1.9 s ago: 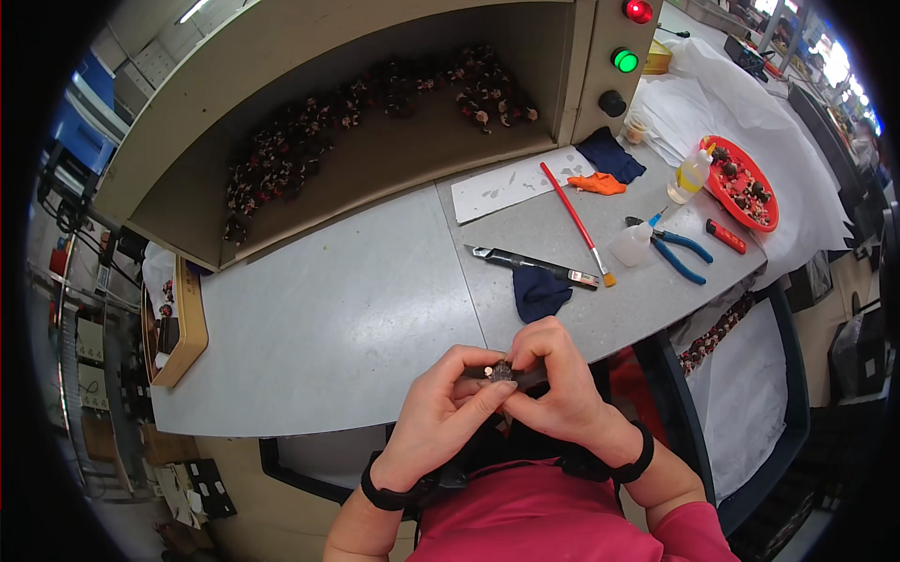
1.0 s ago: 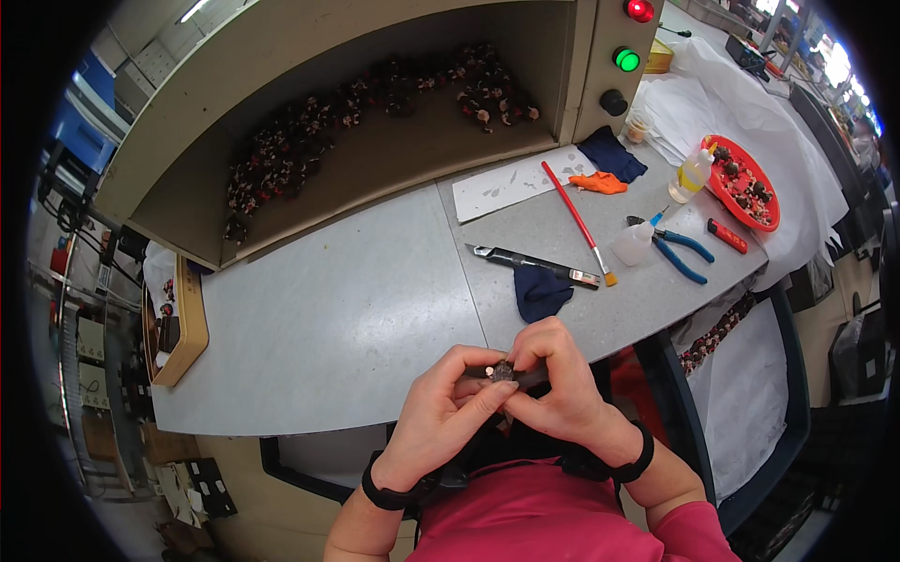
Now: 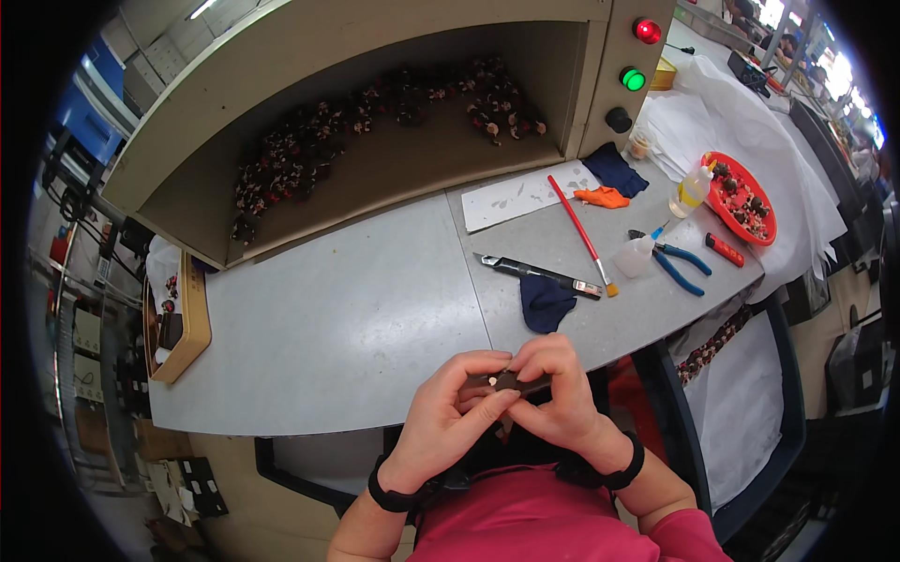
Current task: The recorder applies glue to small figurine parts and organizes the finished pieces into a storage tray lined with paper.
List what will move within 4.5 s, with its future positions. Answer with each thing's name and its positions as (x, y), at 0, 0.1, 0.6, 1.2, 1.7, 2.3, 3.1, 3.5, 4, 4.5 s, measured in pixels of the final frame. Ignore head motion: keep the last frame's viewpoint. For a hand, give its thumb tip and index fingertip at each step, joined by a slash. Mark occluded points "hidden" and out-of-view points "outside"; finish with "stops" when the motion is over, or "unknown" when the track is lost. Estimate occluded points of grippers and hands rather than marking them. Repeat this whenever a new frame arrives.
white glue bottle with blue nozzle: (634, 256) (634, 256) (634, 256) (634, 256) (634, 256) (634, 256) (634, 256) (634, 256) (642, 258) (605, 383)
left hand: (509, 395)/(505, 359) (509, 395)/(506, 359) (508, 398)/(505, 363) (478, 383)/(487, 352) (471, 367)/(489, 337) (478, 368)/(489, 347) (494, 366)/(497, 350) (491, 382)/(492, 336) (497, 391)/(498, 327) (506, 397)/(512, 333)
right hand: (499, 393)/(525, 369) (499, 393)/(525, 369) (500, 393)/(522, 367) (504, 390)/(514, 358) (501, 397)/(517, 359) (499, 404)/(514, 367) (504, 408)/(517, 374) (535, 391)/(552, 355) (638, 269)/(646, 249) (598, 412)/(611, 373)

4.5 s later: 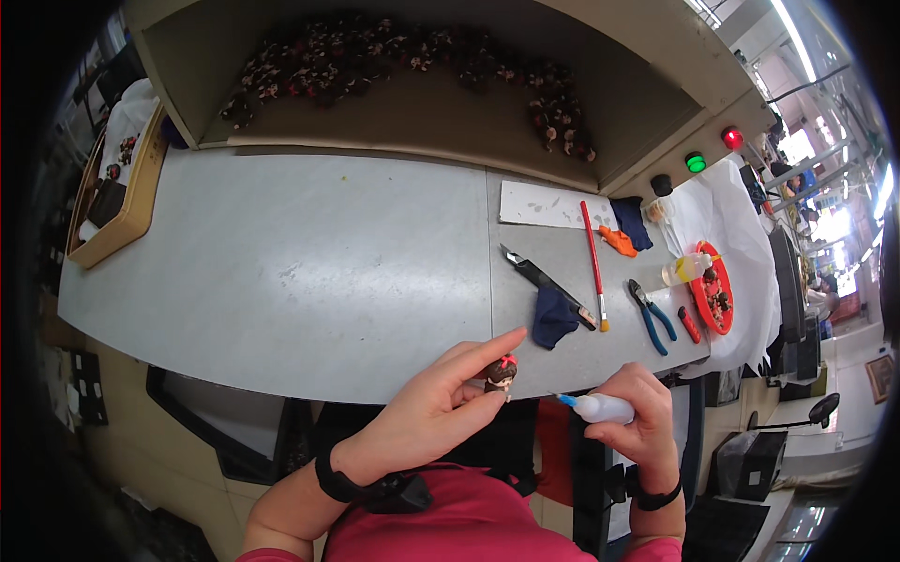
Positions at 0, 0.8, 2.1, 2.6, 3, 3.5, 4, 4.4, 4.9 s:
white glue bottle with blue nozzle: (602, 409) (579, 406) (614, 395) (638, 305) stops
left hand: (498, 400)/(518, 338) (500, 401)/(525, 338) (504, 402)/(532, 341) (493, 397)/(525, 339) (496, 400)/(519, 340) (497, 402)/(517, 345) (500, 404)/(519, 352) (500, 404)/(519, 360) (493, 395)/(513, 352)
right hand: (575, 433)/(595, 400) (560, 426)/(582, 400) (594, 410)/(604, 390) (626, 315)/(641, 303) (527, 397)/(545, 357) (518, 399)/(526, 356) (515, 404)/(533, 355) (536, 402)/(547, 366) (688, 330)/(690, 318)

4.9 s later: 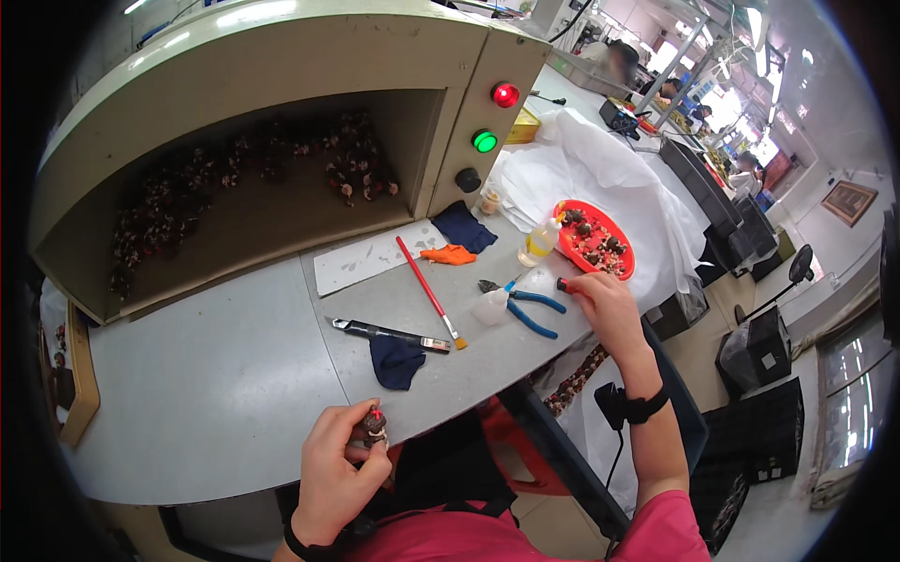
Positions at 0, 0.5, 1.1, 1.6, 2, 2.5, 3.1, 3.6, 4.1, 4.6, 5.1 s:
right hand: (580, 295)/(577, 284) (565, 293)/(563, 278) (539, 259)/(550, 271) (536, 256)/(548, 270) (537, 255)/(547, 270) (537, 254)/(549, 271) (536, 255)/(548, 271) (536, 254)/(548, 270) (534, 254)/(547, 269) (549, 257)/(553, 267) (572, 287)/(575, 271)

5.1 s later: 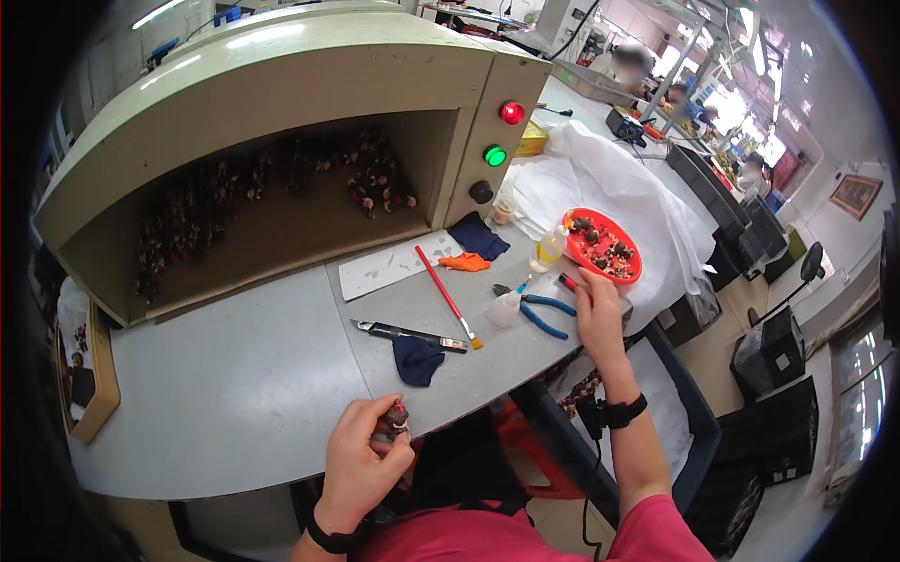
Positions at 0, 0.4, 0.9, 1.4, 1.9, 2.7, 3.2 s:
left hand: (402, 438)/(399, 400) (395, 438)/(395, 401) (391, 438)/(391, 398) (389, 443)/(387, 396) (392, 440)/(383, 388) (401, 429)/(392, 393) (382, 415)/(394, 405)
right hand: (581, 291)/(584, 276) (449, 405)/(445, 393) (424, 419)/(419, 395) (417, 441)/(413, 403) (411, 438)/(413, 402) (412, 441)/(414, 412) (419, 436)/(421, 406)

